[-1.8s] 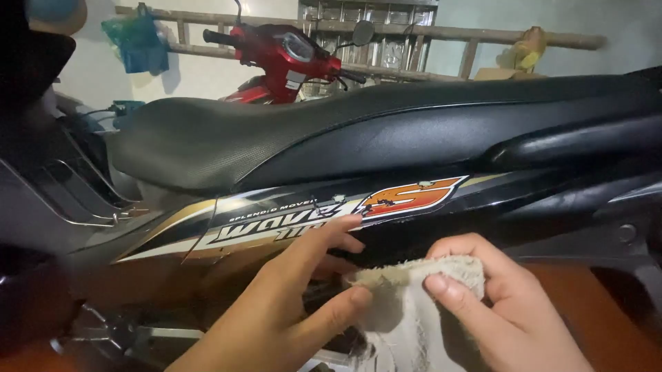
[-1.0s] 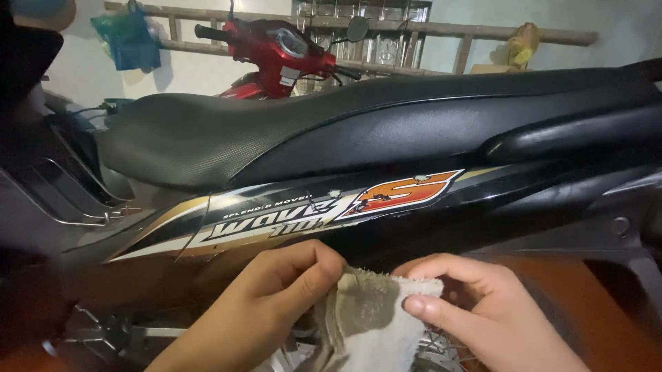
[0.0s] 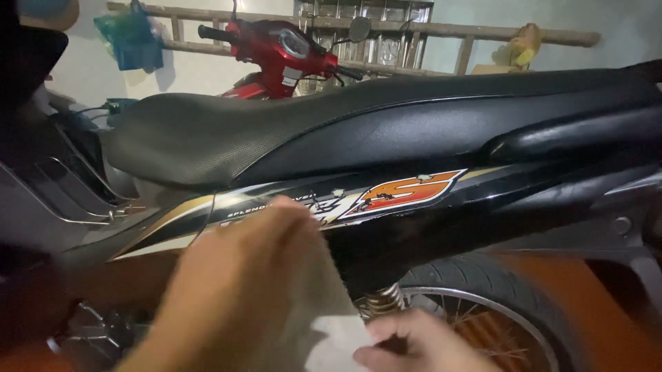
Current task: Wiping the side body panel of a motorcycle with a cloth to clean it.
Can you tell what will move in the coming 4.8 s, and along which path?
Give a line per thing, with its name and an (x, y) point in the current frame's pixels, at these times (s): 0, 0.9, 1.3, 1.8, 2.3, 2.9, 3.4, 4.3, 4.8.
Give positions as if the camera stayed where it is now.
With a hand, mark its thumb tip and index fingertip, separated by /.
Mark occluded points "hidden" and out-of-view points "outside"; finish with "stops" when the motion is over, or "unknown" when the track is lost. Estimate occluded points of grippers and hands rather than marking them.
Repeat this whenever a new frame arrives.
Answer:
off-white cleaning cloth: (326, 310) (422, 324) (398, 306) (399, 306) (391, 307) (390, 309) (383, 314) (401, 309) (374, 314)
left hand: (302, 256)/(298, 259) outside/(392, 335) (341, 319)/(348, 277) (348, 305)/(341, 280) (332, 282)/(334, 283) (327, 276)/(339, 263) (335, 299)/(346, 280) (326, 285)/(335, 289) (310, 278)/(318, 277)
right hand: (355, 354)/(348, 361) (419, 306)/(426, 314) (454, 249)/(452, 263) (449, 256)/(463, 265) (446, 254)/(465, 255) (439, 256)/(434, 242) (433, 266)/(437, 259) (440, 260)/(448, 249) (424, 277)/(432, 272)

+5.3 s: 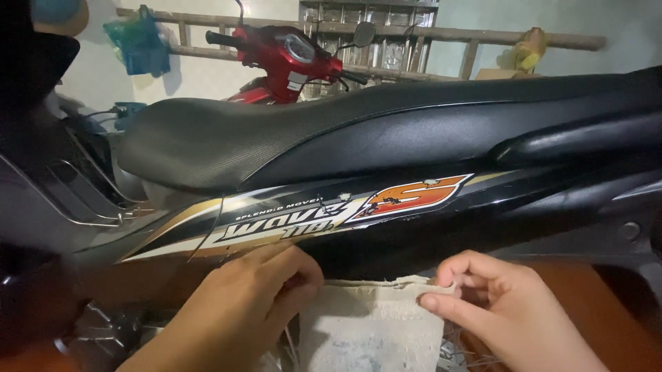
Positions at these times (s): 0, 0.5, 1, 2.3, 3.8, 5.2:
off-white cleaning cloth: (372, 328) (372, 329) (383, 298) (384, 305) (378, 327) (353, 296)
left hand: (310, 287)/(311, 291) (306, 291)/(329, 282) (309, 216)/(355, 227) (339, 286)/(348, 306) (310, 295)/(309, 329) (322, 311)/(330, 253)
right hand: (424, 302)/(440, 297) (426, 309)/(419, 297) (468, 250)/(475, 228) (419, 287)/(388, 289) (452, 294)/(443, 303) (434, 273)/(429, 244)

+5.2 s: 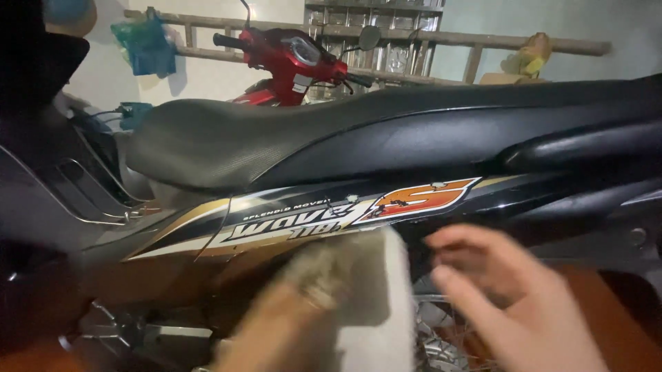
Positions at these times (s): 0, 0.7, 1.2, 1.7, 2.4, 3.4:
off-white cleaning cloth: (357, 300) (262, 267) (234, 294) (253, 256) (208, 260) (198, 237)
left hand: (326, 315)/(334, 256) (305, 290)/(308, 263) (291, 308)/(280, 275) (291, 286)/(297, 247) (231, 248)/(233, 229) (218, 248)/(224, 208)
right hand: (441, 277)/(435, 248) (423, 279)/(498, 185) (426, 274)/(494, 187) (432, 280)/(493, 185) (439, 279)/(496, 189) (437, 279)/(500, 184)

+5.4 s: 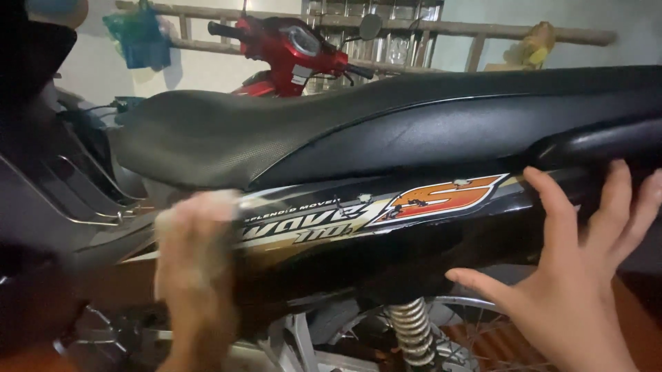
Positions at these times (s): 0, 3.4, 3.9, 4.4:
off-white cleaning cloth: (199, 246) (463, 257) (585, 228) (598, 224)
left hand: (207, 248)/(214, 221) (243, 241)/(214, 193) (244, 243)/(215, 193) (249, 246)/(216, 196)
right hand: (459, 279)/(533, 180) (447, 276)/(476, 235) (587, 203)/(586, 210) (581, 203)/(594, 218)

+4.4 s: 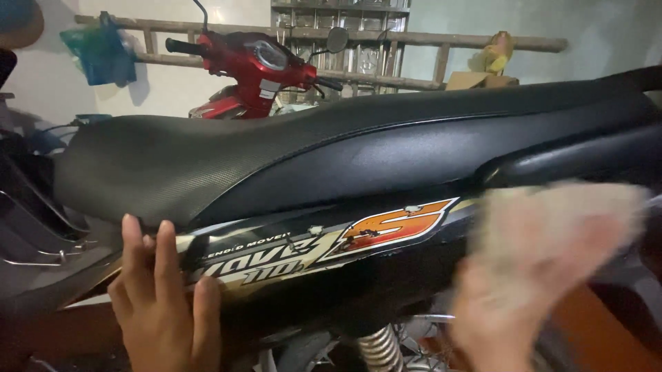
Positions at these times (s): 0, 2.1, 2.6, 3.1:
off-white cleaning cloth: (553, 243) (575, 261) (641, 260) (623, 221)
left hand: (207, 280)/(167, 229) (209, 281)/(179, 234) (207, 282)/(193, 233) (206, 282)/(192, 234)
right hand: (537, 222)/(550, 237) (584, 248)/(570, 244) (609, 240)/(642, 228) (546, 230)/(608, 216)

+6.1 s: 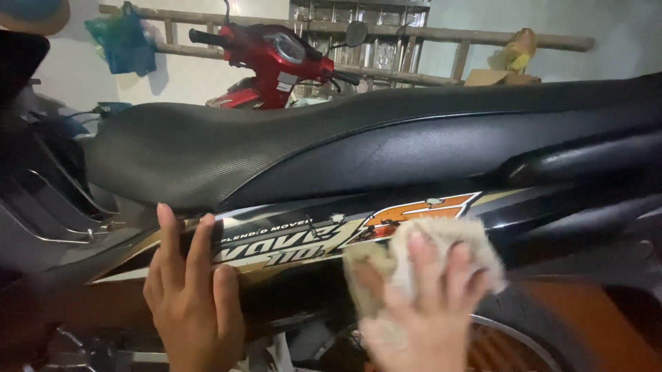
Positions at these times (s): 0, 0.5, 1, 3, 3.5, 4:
off-white cleaning cloth: (426, 271) (556, 262) outside (541, 242) (413, 273) (485, 264)
right hand: (397, 280)/(413, 260) (564, 254)/(565, 247) (622, 255)/(633, 257) (542, 251)/(544, 244) (420, 285)/(424, 262) (422, 264)/(461, 232)

